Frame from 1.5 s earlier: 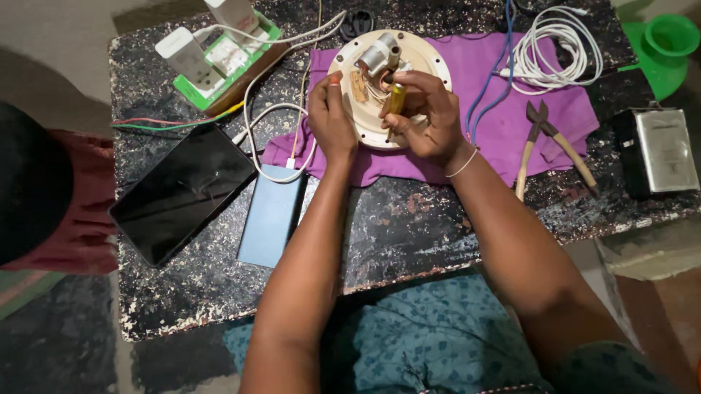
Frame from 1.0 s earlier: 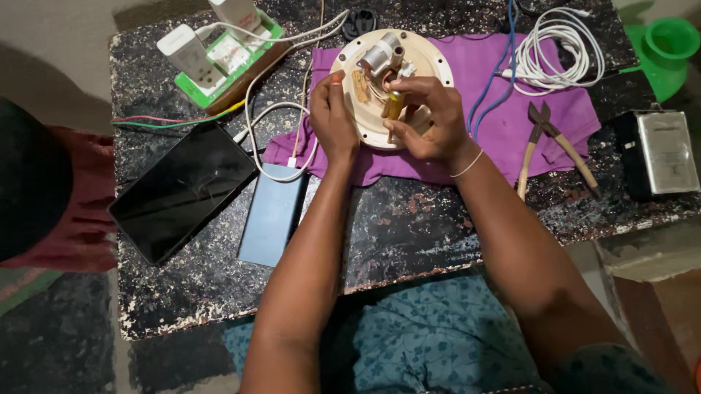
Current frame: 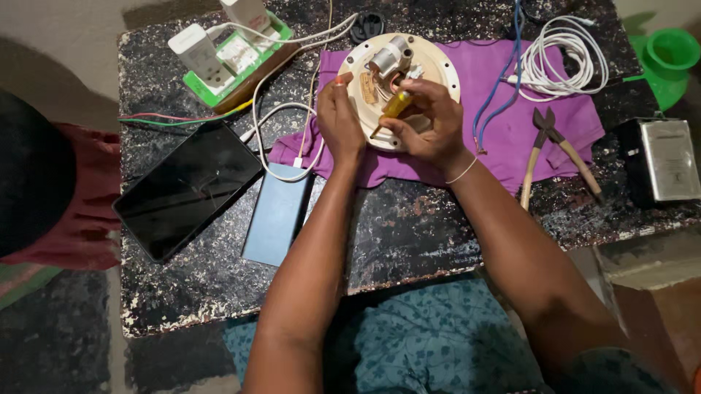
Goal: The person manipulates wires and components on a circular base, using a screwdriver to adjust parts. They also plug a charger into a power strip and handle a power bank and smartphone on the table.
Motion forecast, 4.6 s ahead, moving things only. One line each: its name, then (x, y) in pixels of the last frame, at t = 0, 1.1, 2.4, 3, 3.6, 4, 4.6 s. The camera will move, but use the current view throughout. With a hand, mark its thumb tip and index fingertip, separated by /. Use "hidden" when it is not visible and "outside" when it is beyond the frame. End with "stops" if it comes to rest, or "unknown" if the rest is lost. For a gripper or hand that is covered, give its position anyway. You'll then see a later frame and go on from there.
yellow-handled screwdriver: (392, 111) (494, 54) (484, 47) (478, 50) (498, 51) (484, 61) (461, 72)
left hand: (337, 79)/(349, 76) (342, 96)/(340, 76) (346, 92)/(339, 80) (361, 96)/(340, 72) (371, 104)/(355, 78) (391, 107)/(360, 73) (399, 110)/(363, 72)
right hand: (384, 122)/(408, 83) (484, 58)/(539, 29) (473, 49)/(516, 6) (466, 50)/(499, 16) (486, 46)/(511, 24) (476, 58)/(490, 46) (450, 70)/(467, 54)

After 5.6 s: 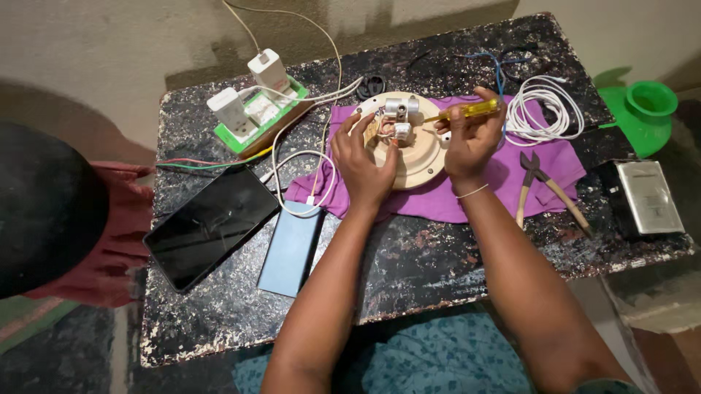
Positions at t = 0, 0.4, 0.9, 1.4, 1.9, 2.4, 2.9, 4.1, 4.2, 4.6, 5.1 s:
yellow-handled screwdriver: (460, 113) (454, 117) (453, 119) (452, 118) (435, 127) (466, 108) (461, 104) (473, 95) (472, 94) (465, 96) (463, 97)
left hand: (393, 145)/(370, 117) (392, 143)/(375, 127) (391, 142)/(380, 134) (395, 143)/(382, 135) (390, 142)/(373, 123) (379, 141)/(367, 123) (383, 136)/(360, 118) (359, 133)/(347, 119) (359, 134)/(347, 119) (355, 134)/(348, 121) (338, 135)/(343, 122)
right hand: (456, 109)/(478, 90) (448, 115)/(468, 96) (446, 117)/(465, 99) (446, 116)/(463, 100) (430, 128)/(443, 112) (461, 107)/(481, 94) (457, 105)/(476, 93) (468, 94)/(511, 63) (468, 95)/(510, 66) (461, 98)/(499, 62) (457, 98)/(493, 65)

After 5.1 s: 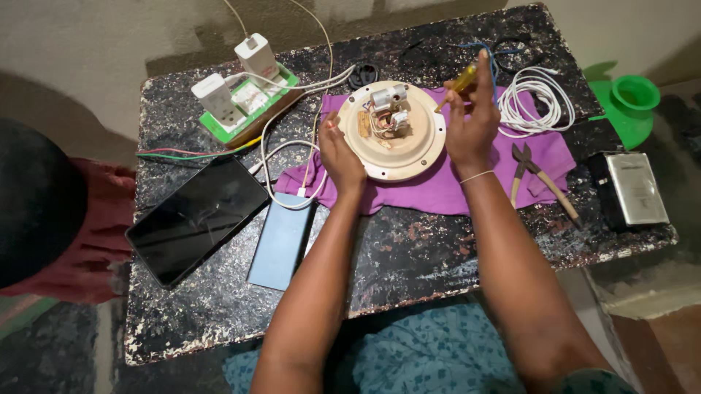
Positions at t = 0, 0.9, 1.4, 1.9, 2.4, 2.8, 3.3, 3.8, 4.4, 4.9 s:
yellow-handled screwdriver: (458, 88) (456, 96) (454, 98) (476, 85) (465, 87) (457, 89) (471, 75) (473, 82) (475, 82) (453, 84)
left hand: (331, 126)/(335, 112) (323, 128)/(334, 117) (330, 125)/(335, 116) (343, 129)/(341, 116) (342, 130)/(339, 115) (343, 130)/(342, 118) (352, 138)/(328, 119) (358, 130)/(321, 117) (355, 126)/(333, 109) (374, 127)/(349, 104)
right hand: (451, 89)/(488, 54) (452, 100)/(472, 60) (447, 100)/(465, 64) (467, 86)/(504, 60) (457, 90)/(489, 62) (450, 91)/(472, 60) (461, 83)/(468, 76) (464, 83)/(462, 87) (468, 81)/(464, 89) (448, 86)/(448, 89)

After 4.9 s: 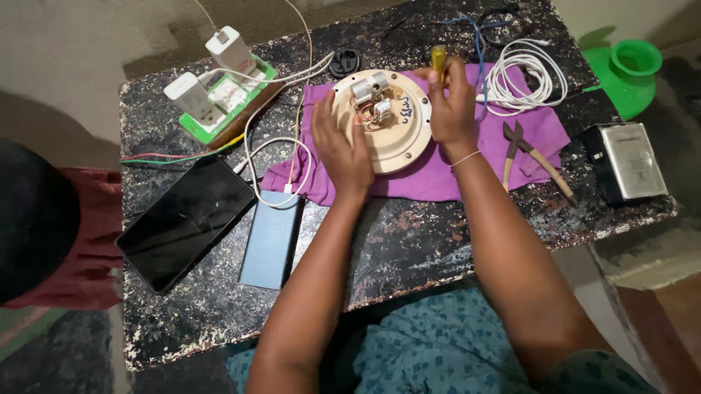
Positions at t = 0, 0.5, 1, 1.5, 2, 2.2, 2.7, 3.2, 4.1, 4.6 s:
yellow-handled screwdriver: (438, 66) (464, 72) (464, 69) (451, 72) (443, 80) (443, 80) (443, 81) (441, 81) (441, 81) (422, 96)
left hand: (357, 117)/(330, 95) (377, 124)/(347, 81) (369, 118)/(346, 89) (385, 121)/(354, 92) (364, 120)/(349, 92) (362, 117)/(345, 91) (343, 113)/(334, 96) (327, 112)/(323, 98) (325, 111)/(327, 100) (318, 113)/(317, 96)
right hand: (433, 69)/(434, 72) (464, 59)/(456, 56) (470, 57)/(487, 30) (452, 68)/(472, 37) (446, 74)/(457, 48) (443, 79)/(459, 54) (435, 75)/(458, 55) (430, 76)/(458, 52) (435, 73)/(452, 50) (434, 78)/(444, 56)

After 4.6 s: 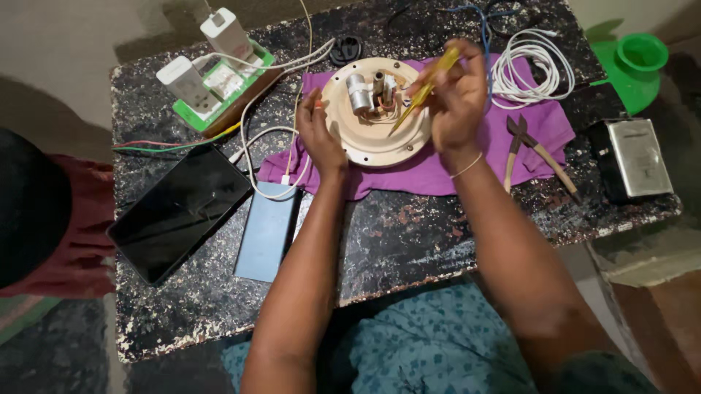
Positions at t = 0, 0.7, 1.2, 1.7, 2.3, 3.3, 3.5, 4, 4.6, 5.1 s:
yellow-handled screwdriver: (425, 90) (371, 131) (440, 90) (443, 89) (427, 96) (428, 88) (444, 85) stops
left hand: (318, 106)/(317, 88) (293, 110)/(312, 92) (351, 107)/(340, 85) (357, 109)/(343, 89) (357, 109)/(343, 90) (360, 109)/(347, 94) (361, 109)/(347, 92) (370, 110)/(349, 91) stops
right hand: (437, 71)/(448, 49) (367, 135)/(374, 109) (461, 79)/(497, 68) (462, 88)/(476, 72) (451, 96)/(452, 85) (412, 87)/(453, 50) (432, 77)/(480, 47) (433, 79)/(477, 50) (429, 80)/(474, 50) (428, 80)/(471, 51)

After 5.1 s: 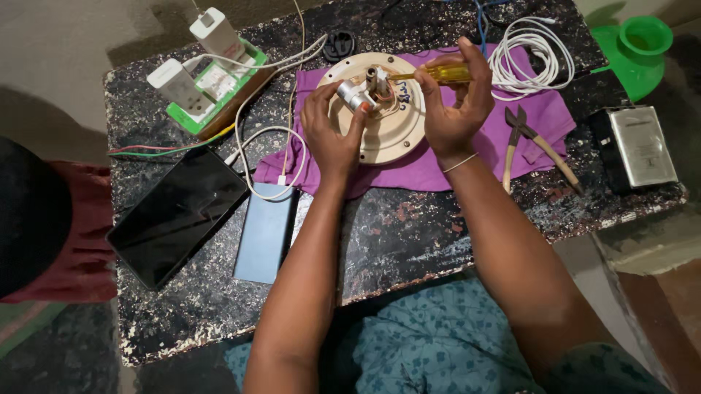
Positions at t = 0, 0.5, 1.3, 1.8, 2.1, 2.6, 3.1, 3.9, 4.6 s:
yellow-handled screwdriver: (435, 74) (435, 79) (434, 82) (429, 87) (428, 88) (424, 88) (444, 82) (490, 40) (485, 52)
round cream fan motor with capacitor: (372, 107) (372, 106) (372, 106) (371, 105) (372, 105) (371, 105) (375, 104) (377, 103) (390, 100)
left hand: (367, 106)/(339, 86) (348, 100)/(332, 84) (377, 108)/(336, 81) (373, 101)/(340, 81) (372, 101)/(338, 80) (372, 102)/(339, 83) (355, 98)/(341, 88) (340, 96)/(319, 84) (372, 118)/(337, 76)
right hand: (419, 71)/(462, 40) (424, 71)/(462, 42) (422, 74)/(460, 43) (416, 78)/(451, 53) (416, 78)/(449, 54) (411, 80)/(442, 57) (433, 69)/(467, 48) (482, 41)/(500, 24) (485, 54)/(482, 47)

